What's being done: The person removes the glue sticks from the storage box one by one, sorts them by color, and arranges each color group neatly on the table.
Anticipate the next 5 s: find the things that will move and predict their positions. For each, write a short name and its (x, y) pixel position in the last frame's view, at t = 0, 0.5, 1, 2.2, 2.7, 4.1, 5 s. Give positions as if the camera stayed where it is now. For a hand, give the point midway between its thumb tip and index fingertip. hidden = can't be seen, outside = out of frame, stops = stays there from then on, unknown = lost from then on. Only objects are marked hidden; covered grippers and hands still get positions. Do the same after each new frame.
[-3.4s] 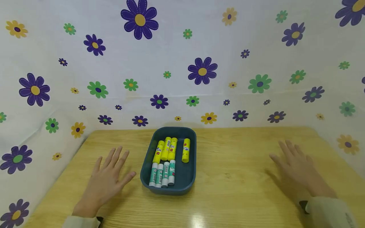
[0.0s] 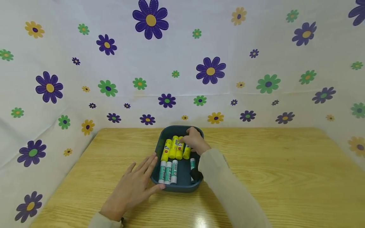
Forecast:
yellow glue stick: (187, 151) (185, 148) (183, 142) (205, 133) (218, 139) (229, 148) (227, 148)
right hand: (185, 136) (186, 140) (184, 136) (206, 127) (218, 133) (226, 142) (230, 134)

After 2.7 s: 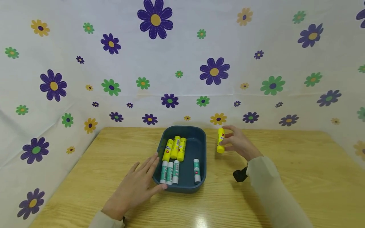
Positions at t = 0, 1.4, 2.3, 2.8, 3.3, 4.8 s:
yellow glue stick: (221, 141) (232, 149) stops
right hand: (221, 134) (229, 144) (233, 136) (220, 123) (204, 124) (184, 141)

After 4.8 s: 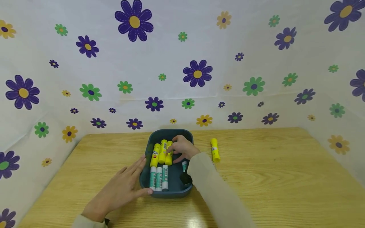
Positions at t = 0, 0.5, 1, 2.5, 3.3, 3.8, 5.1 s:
yellow glue stick: (169, 153) (169, 153) (168, 152) (182, 135) (208, 136) (220, 138) (225, 149)
right hand: (171, 144) (171, 147) (170, 146) (184, 129) (209, 130) (220, 132) (223, 144)

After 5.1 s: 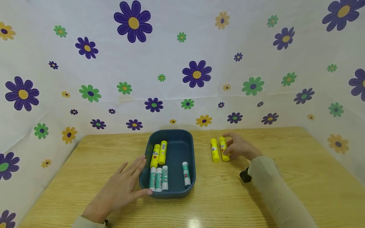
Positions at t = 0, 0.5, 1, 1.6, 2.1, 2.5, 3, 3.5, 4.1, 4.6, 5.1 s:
right hand: (223, 144) (221, 145) (224, 137) (208, 123) (186, 125) (175, 130) (169, 137) (165, 141) (165, 143) (163, 146) (161, 145)

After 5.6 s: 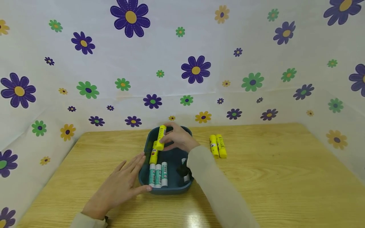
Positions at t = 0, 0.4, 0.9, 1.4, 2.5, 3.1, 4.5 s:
yellow glue stick: (161, 137) (168, 129) (179, 131) (190, 131) (221, 131) (231, 139) (229, 145)
right hand: (164, 131) (172, 123) (181, 124) (191, 124) (221, 125) (230, 131) (227, 137)

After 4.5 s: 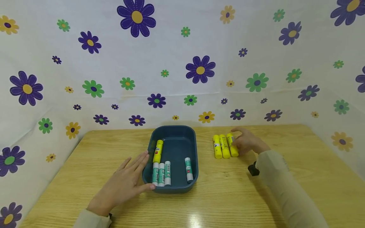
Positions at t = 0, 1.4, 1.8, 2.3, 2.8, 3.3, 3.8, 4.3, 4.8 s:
right hand: (231, 137) (202, 116) (186, 121) (173, 129) (166, 136) (160, 142) (160, 143) (159, 142) (157, 141)

